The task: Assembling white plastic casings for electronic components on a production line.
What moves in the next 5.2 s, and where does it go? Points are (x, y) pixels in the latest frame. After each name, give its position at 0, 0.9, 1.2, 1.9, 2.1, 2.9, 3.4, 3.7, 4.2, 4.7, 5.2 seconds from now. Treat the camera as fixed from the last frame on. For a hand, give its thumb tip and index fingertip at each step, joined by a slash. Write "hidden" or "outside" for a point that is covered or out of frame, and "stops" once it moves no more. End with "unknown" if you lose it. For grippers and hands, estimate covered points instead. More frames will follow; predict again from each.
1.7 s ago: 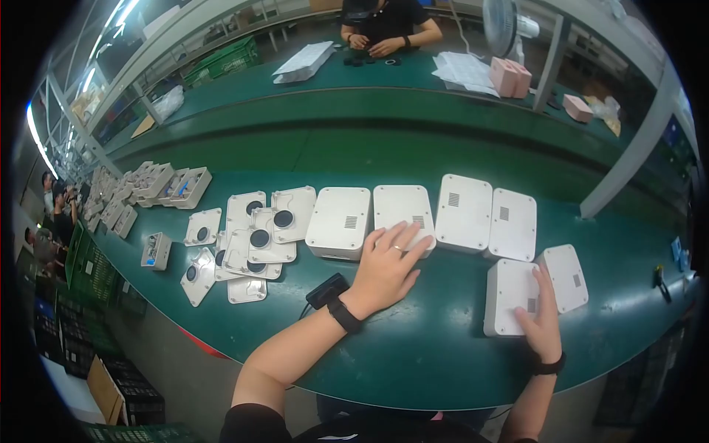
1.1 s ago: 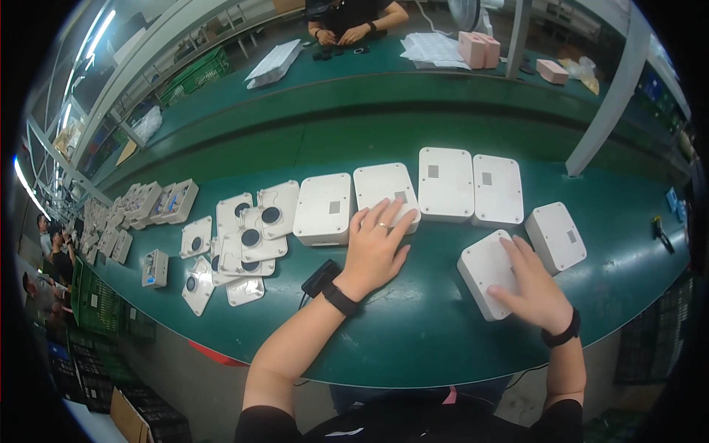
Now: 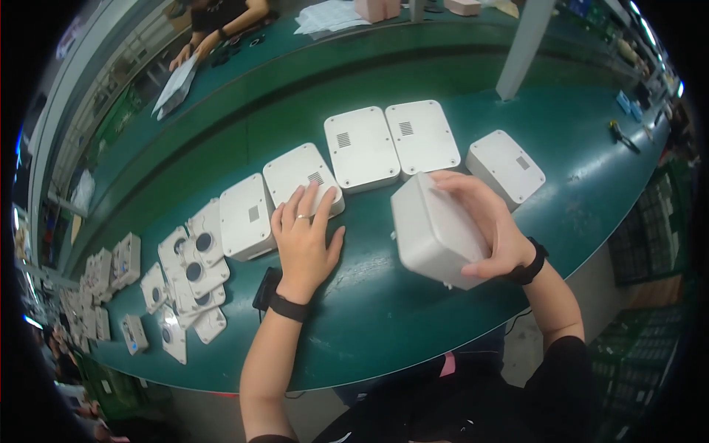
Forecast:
closed white plastic casing: (440, 230) (345, 287) (349, 283) (341, 238) (343, 250) (336, 245) (366, 272) (394, 229) (433, 201) (459, 235) (456, 241)
left hand: (337, 231)/(333, 191) (338, 330)/(311, 265) (344, 333)/(321, 259) (323, 275)/(299, 232) (323, 278)/(306, 237) (313, 282)/(267, 228) (346, 300)/(325, 252) (370, 303)/(317, 241) (330, 289)/(282, 237) (138, 328)/(129, 345) (148, 341)/(140, 347)
right hand: (465, 273)/(438, 188) (382, 332)/(328, 232) (388, 326)/(340, 231) (379, 271)/(343, 169) (367, 290)/(333, 209) (413, 249)/(368, 144) (373, 330)/(342, 251) (425, 260)/(387, 221) (455, 222)/(434, 183) (428, 224)/(420, 219) (442, 243)/(417, 228)

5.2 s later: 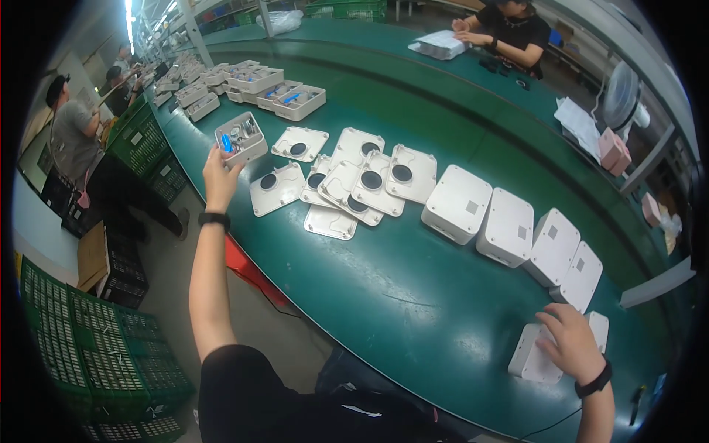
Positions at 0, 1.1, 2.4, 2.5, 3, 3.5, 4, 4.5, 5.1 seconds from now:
white casing with blue battery: (240, 140) (448, 318) (474, 322) (487, 330) (509, 332) (458, 314) (460, 330) (463, 328) (466, 325)
white lid with black disc: (276, 188) (276, 188) (462, 297) (479, 312) (494, 321) (492, 298) (505, 314) (490, 336) (484, 304)
left hand: (240, 163)/(228, 158) (420, 331)/(431, 318) (418, 248)/(458, 263) (447, 276)/(472, 278) (461, 349)/(503, 270) (474, 318)/(480, 239) (479, 310)/(500, 268) (398, 331)/(468, 294) (459, 339)/(487, 273)
right hand: (540, 347)/(538, 324) (426, 363)/(478, 302) (453, 353)/(508, 289) (458, 352)/(512, 291) (491, 336)/(511, 292) (436, 361)/(500, 297) (437, 352)/(495, 291) (435, 353)/(480, 299) (437, 355)/(508, 291)

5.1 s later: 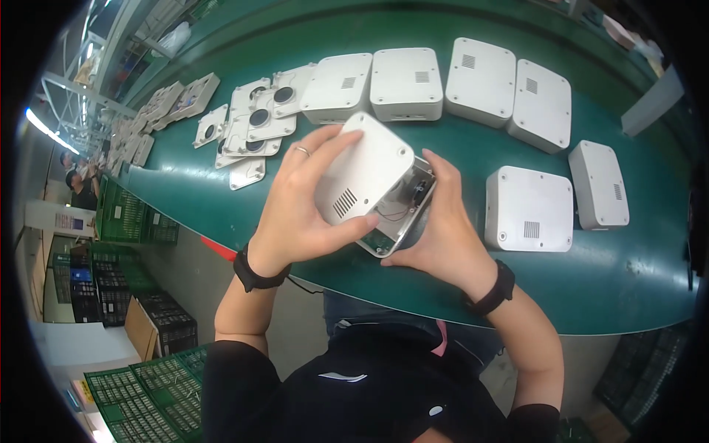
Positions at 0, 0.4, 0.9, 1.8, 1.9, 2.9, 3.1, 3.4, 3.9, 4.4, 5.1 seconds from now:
white casing with blue battery: (401, 208) (414, 210) (422, 211) hidden hidden (423, 211) (423, 210) (422, 209) (396, 219) (460, 176) (451, 158)
white lid with black disc: (363, 172) (390, 185) (393, 187) (396, 183) (397, 183) (396, 185) (397, 185) (393, 184) (380, 196) (454, 167) (447, 154)
left hand: (369, 227)/(366, 136) (393, 221)/(378, 153) (398, 222)/(381, 158) (402, 217)/(386, 153) (402, 217)/(386, 154) (401, 223)/(388, 156) (401, 220)/(387, 154) (399, 222)/(385, 153) (372, 238)/(372, 157) (404, 253)/(475, 106) (400, 228)/(463, 89)
right hand: (390, 256)/(432, 149) (397, 241)/(444, 142) (403, 231)/(445, 144) unknown

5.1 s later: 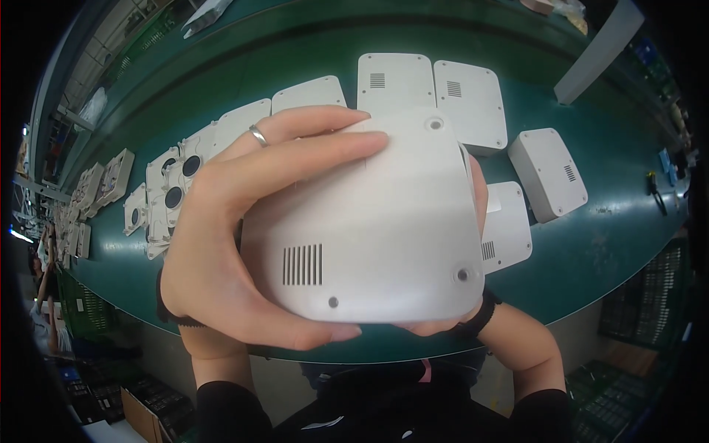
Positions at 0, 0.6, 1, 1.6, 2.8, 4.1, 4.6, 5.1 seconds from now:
white casing with blue battery: (371, 227) (372, 234) (374, 229) (378, 228) (384, 228) (403, 242) (367, 266) (353, 210)
white lid with black disc: (366, 219) (368, 223) (370, 219) (374, 219) (381, 219) (394, 221) (367, 262) (350, 251)
left hand: (332, 333)/(365, 144) (335, 326)/(383, 151) (336, 324)/(383, 148) (343, 321)/(381, 149) (345, 324)/(382, 151) (374, 337)/(386, 168) (321, 190)/(337, 133) (325, 267)/(327, 153)

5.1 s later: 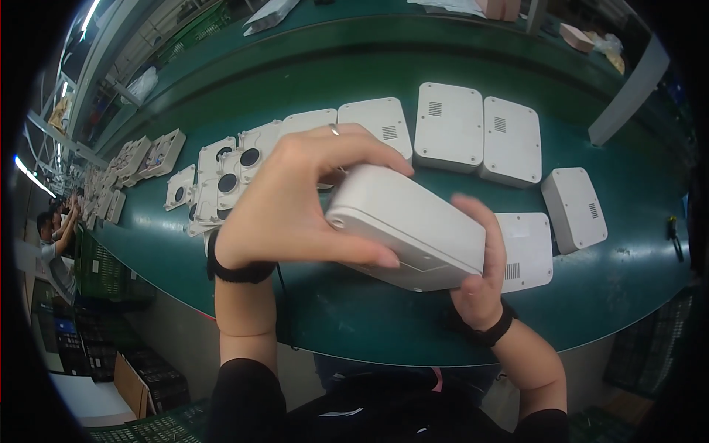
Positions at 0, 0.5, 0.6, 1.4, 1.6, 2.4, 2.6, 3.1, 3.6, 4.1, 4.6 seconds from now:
white casing with blue battery: (412, 216) (411, 222) (410, 223) (441, 189) (442, 185) (391, 245) (408, 208) (469, 201) (463, 288) (465, 307) (441, 290)
white lid with black disc: (404, 250) (396, 256) (395, 257) (427, 214) (430, 205) (370, 281) (387, 248) (439, 238) (425, 330) (429, 348) (406, 339)
left hand: (382, 260)/(398, 166) (340, 140)/(390, 168) (335, 140)/(384, 174) (339, 107)/(379, 162) (324, 121)/(387, 154) (282, 392)/(353, 176) (283, 261)/(375, 143) (335, 171)/(408, 174) (429, 355)/(421, 214) (402, 436)/(434, 231) (404, 404)/(400, 222)
right hand: (462, 294)/(469, 189) (431, 286)/(460, 211) (424, 290)/(457, 213) (504, 259)/(489, 194) (515, 249)/(493, 190) (403, 294)/(434, 241) (408, 290)/(451, 225) (407, 289)/(456, 225) (423, 263)/(462, 223) (438, 276)/(472, 238) (412, 275)/(452, 250)

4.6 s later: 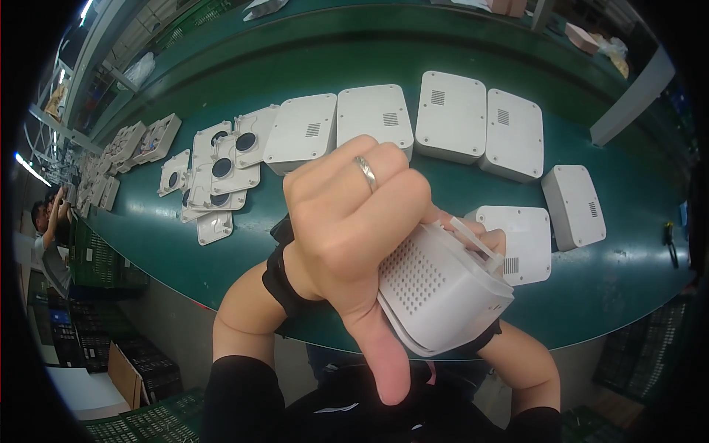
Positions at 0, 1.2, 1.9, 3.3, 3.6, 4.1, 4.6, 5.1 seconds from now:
white casing with blue battery: (443, 282) (498, 200) (449, 167) (435, 222) (446, 193) (468, 192) (434, 230) (444, 329)
white lid with black disc: (405, 332) (503, 253) (412, 204) (434, 264) (442, 209) (492, 240) (433, 305) (416, 370)
left hand: (403, 401)/(405, 209) (416, 273)/(440, 158) (325, 96)/(381, 116) (436, 241)/(421, 171) (421, 224)/(410, 152) (425, 279)/(424, 179) (380, 313)/(380, 169) (463, 405)/(462, 286)
right hand: (412, 266)/(454, 241) (432, 277)/(437, 216) (436, 267)/(483, 191) (455, 296)/(482, 200) (517, 222)/(494, 177) (574, 225)/(517, 167) (462, 251)/(467, 197) (416, 273)/(460, 247)

